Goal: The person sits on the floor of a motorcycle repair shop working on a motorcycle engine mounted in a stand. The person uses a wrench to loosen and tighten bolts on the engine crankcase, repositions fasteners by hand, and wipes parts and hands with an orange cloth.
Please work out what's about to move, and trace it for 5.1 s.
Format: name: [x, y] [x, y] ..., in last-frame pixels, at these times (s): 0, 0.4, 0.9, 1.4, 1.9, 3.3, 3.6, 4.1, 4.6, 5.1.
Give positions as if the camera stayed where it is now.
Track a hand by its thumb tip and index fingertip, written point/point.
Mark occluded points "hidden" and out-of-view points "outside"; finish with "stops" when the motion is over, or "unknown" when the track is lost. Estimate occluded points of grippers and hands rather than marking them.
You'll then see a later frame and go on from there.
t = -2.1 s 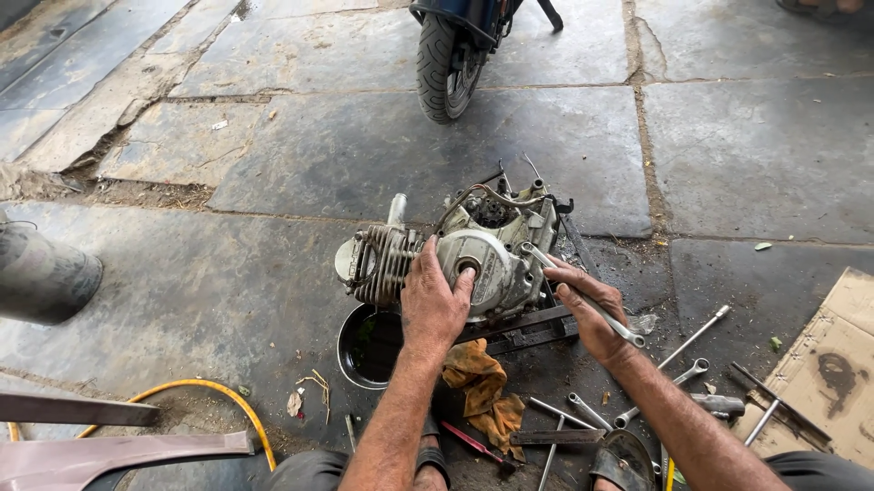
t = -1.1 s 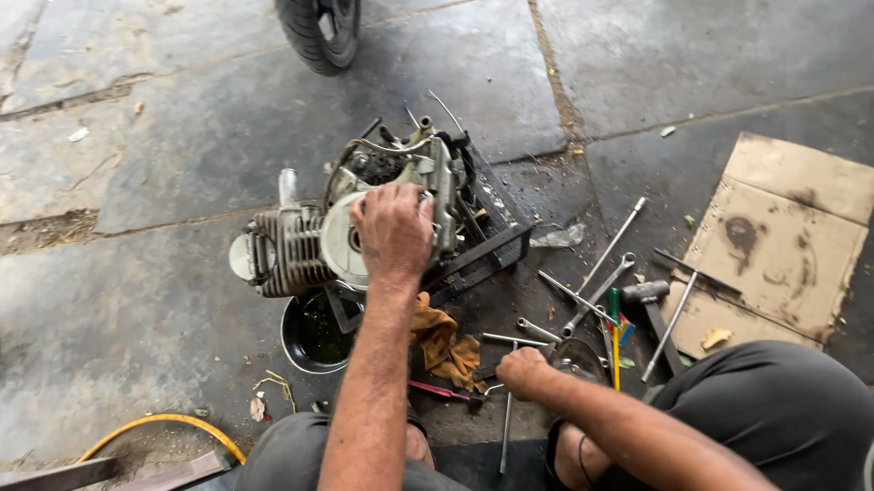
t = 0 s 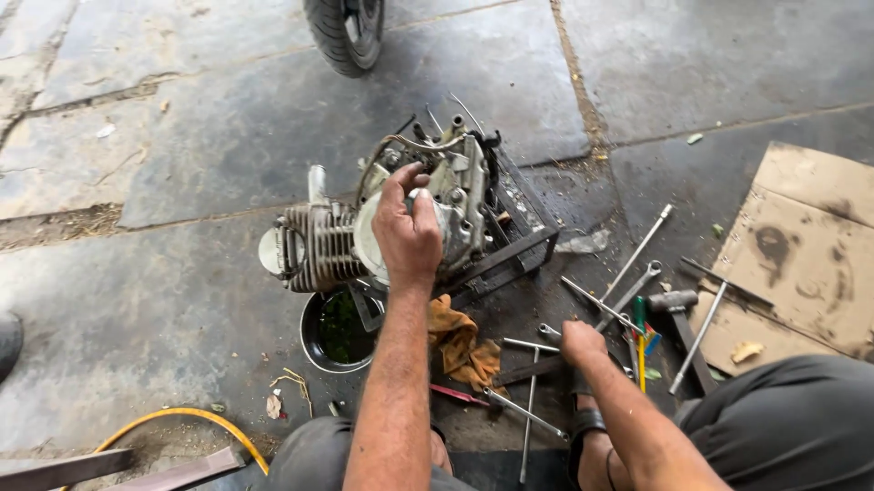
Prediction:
long silver ring spanner: [571, 342] [570, 327] [533, 229] [511, 230] [486, 280] [522, 241] [523, 229] [520, 177] [520, 254] [609, 232]
left hand: [418, 195]/[417, 169] [423, 197]/[419, 171] [434, 189]/[421, 158] [440, 195]/[415, 154] [436, 208]/[424, 154] [434, 211]/[415, 149] [438, 218]/[429, 154] [443, 220]/[435, 157] [442, 215]/[429, 150] [462, 199]/[455, 166]
right hand: [571, 341]/[568, 337] [561, 323]/[562, 322] [524, 218]/[515, 215] [492, 214]/[490, 213] [476, 234]/[471, 227] [495, 207]/[491, 219] [483, 208]/[490, 211] [476, 192]/[491, 191] [496, 200]/[494, 216] [552, 211]/[562, 218]

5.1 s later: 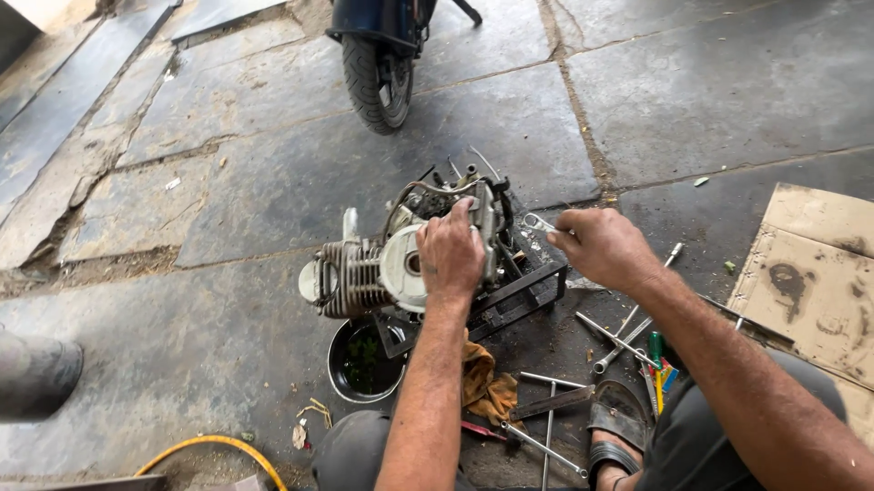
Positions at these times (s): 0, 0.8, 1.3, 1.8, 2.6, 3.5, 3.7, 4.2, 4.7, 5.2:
motorcycle engine: [407, 256] [415, 251] [411, 250] [413, 248] [427, 248] stops
left hand: [473, 230]/[465, 201] [441, 248]/[433, 209] [448, 239]/[448, 224] [459, 220]/[446, 224] [431, 241]/[448, 190] [450, 229]/[451, 204] [448, 228]/[449, 207] [446, 233]/[445, 197] [454, 232]/[453, 205] [431, 247]/[422, 207]
right hand: [550, 237]/[561, 244] [587, 243]/[571, 232] [583, 254]/[570, 239] [578, 255]/[570, 241] [587, 248]/[580, 235] [588, 254]/[578, 233] [589, 255]/[579, 232] [592, 254]/[581, 231] [593, 260]/[580, 234] [591, 263]/[577, 238]

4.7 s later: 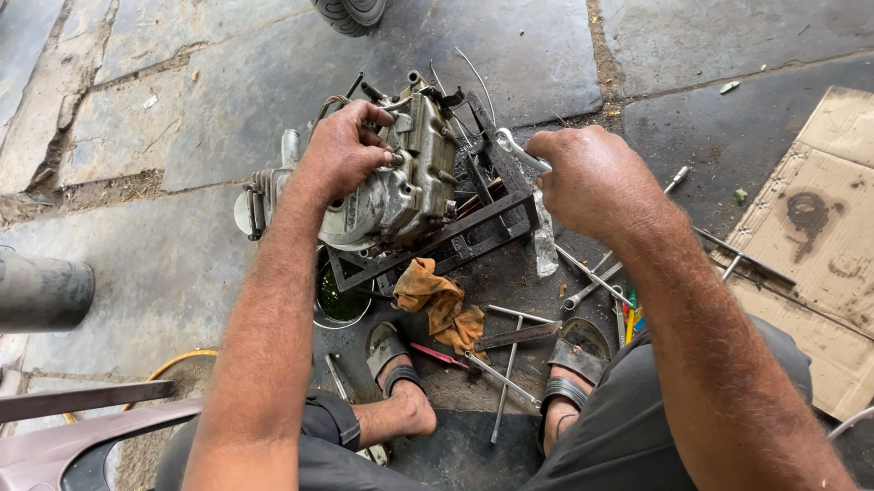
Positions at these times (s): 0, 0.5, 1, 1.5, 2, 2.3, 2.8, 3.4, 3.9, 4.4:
long silver ring spanner: [553, 175] [556, 177] [543, 214] [524, 223] [525, 218] [499, 206] [491, 219] [482, 235] [482, 216] [454, 145]
motorcycle engine: [358, 179] [348, 175] [338, 180] stops
left hand: [388, 156]/[388, 122] [363, 176]/[348, 127] [396, 249]/[344, 146] [392, 237]/[354, 141] [381, 238]/[342, 149] [395, 248]/[339, 147] [394, 250]/[340, 152] [393, 252]/[333, 150] [400, 253]/[313, 155] [394, 243]/[301, 160]
right hand: [541, 186]/[531, 152] [542, 189]/[532, 156] [532, 219]/[518, 194] [517, 228]/[503, 208] [523, 226]/[505, 199] [487, 191]/[487, 175] [468, 195]/[463, 185] [473, 195]/[471, 183] [464, 210]/[459, 236] [454, 195]/[456, 182]

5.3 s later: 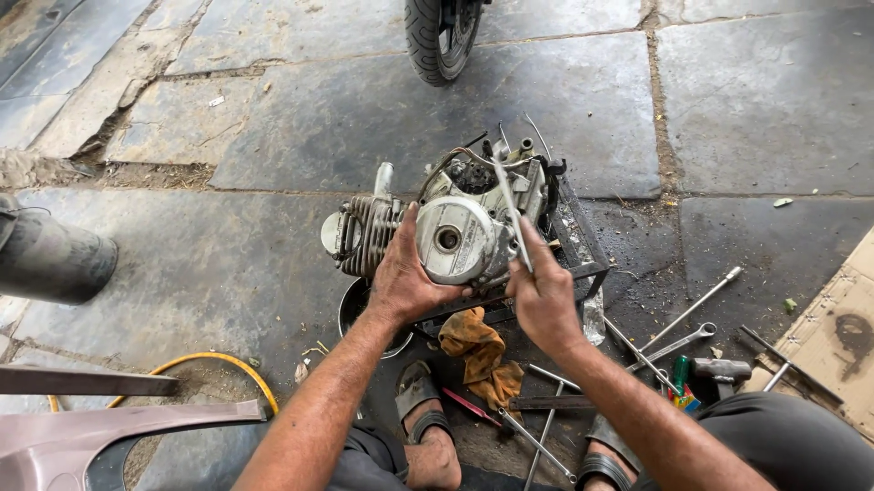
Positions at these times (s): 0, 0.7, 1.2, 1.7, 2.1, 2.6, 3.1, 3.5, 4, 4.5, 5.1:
long silver ring spanner: [516, 225] [500, 264] [509, 288] [485, 325] [488, 310] [514, 352] [525, 369] [519, 382] [505, 357] [490, 330] [567, 271]
motorcycle engine: [442, 225] [431, 227] [433, 225] [440, 222] [444, 223] [448, 222] [445, 224] [443, 233] [431, 239] stops
left hand: [469, 297]/[412, 203] [468, 297]/[407, 203] [440, 298]/[402, 203] [397, 261]/[396, 239] [377, 257]/[369, 254] [337, 261]/[332, 259] [338, 264]/[340, 257] [346, 267]/[333, 270] [337, 271]/[327, 269] [335, 273]/[318, 261] [421, 295]/[390, 256]
right hand: [512, 268]/[512, 227] [524, 290]/[537, 306] [533, 316]/[548, 333] [513, 341]/[534, 353] [513, 325]/[529, 335] [527, 355]/[545, 357] [534, 372]/[541, 372] [534, 385]/[542, 384] [511, 403]/[528, 411] [497, 371]/[522, 390] [546, 287]/[535, 311]

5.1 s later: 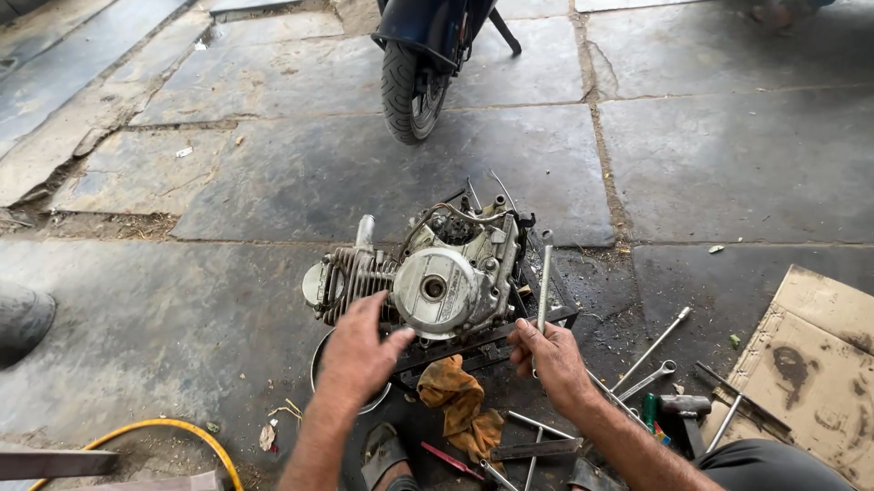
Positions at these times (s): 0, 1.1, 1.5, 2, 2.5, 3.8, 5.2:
long silver ring spanner: [542, 308] [529, 304] [532, 286] [524, 286] [537, 287] [539, 284] [522, 334]
left hand: [409, 332]/[377, 294] [451, 348]/[403, 283] [456, 348]/[410, 275] [457, 348]/[414, 273] [461, 348]/[418, 270] [463, 346]/[420, 264] [463, 343]/[420, 262]
right hand: [524, 323]/[515, 346] [529, 330]/[535, 293] [541, 318]/[544, 285] [541, 317]/[544, 285] [544, 309]/[538, 314] [549, 314]/[543, 310] [530, 347]/[527, 350]

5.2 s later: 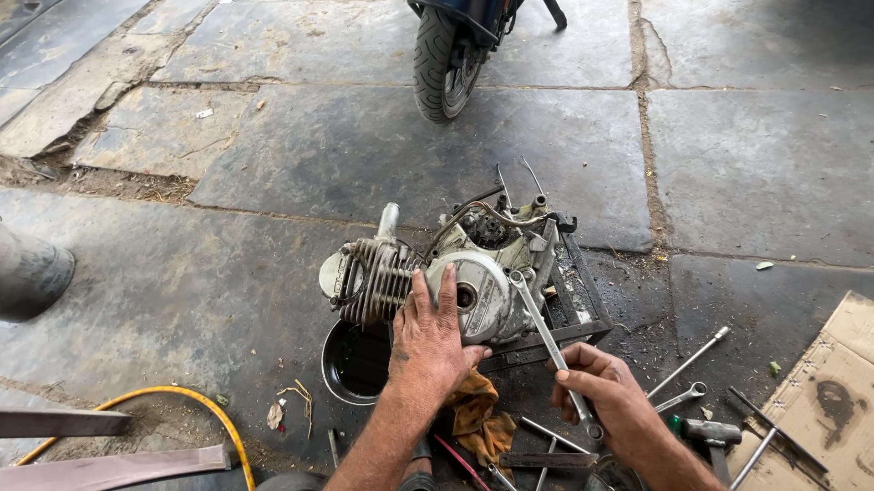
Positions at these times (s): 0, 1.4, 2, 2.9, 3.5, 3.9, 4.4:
long silver ring spanner: [554, 353] [553, 350] [555, 352] [544, 354] [542, 374] [558, 365] [596, 362]
right hand: [563, 370]/[558, 370] [561, 366]/[552, 363] [560, 358]/[548, 349] [542, 373]/[531, 363] [538, 371]/[526, 370] [554, 368]/[549, 368] [567, 354]/[571, 360]

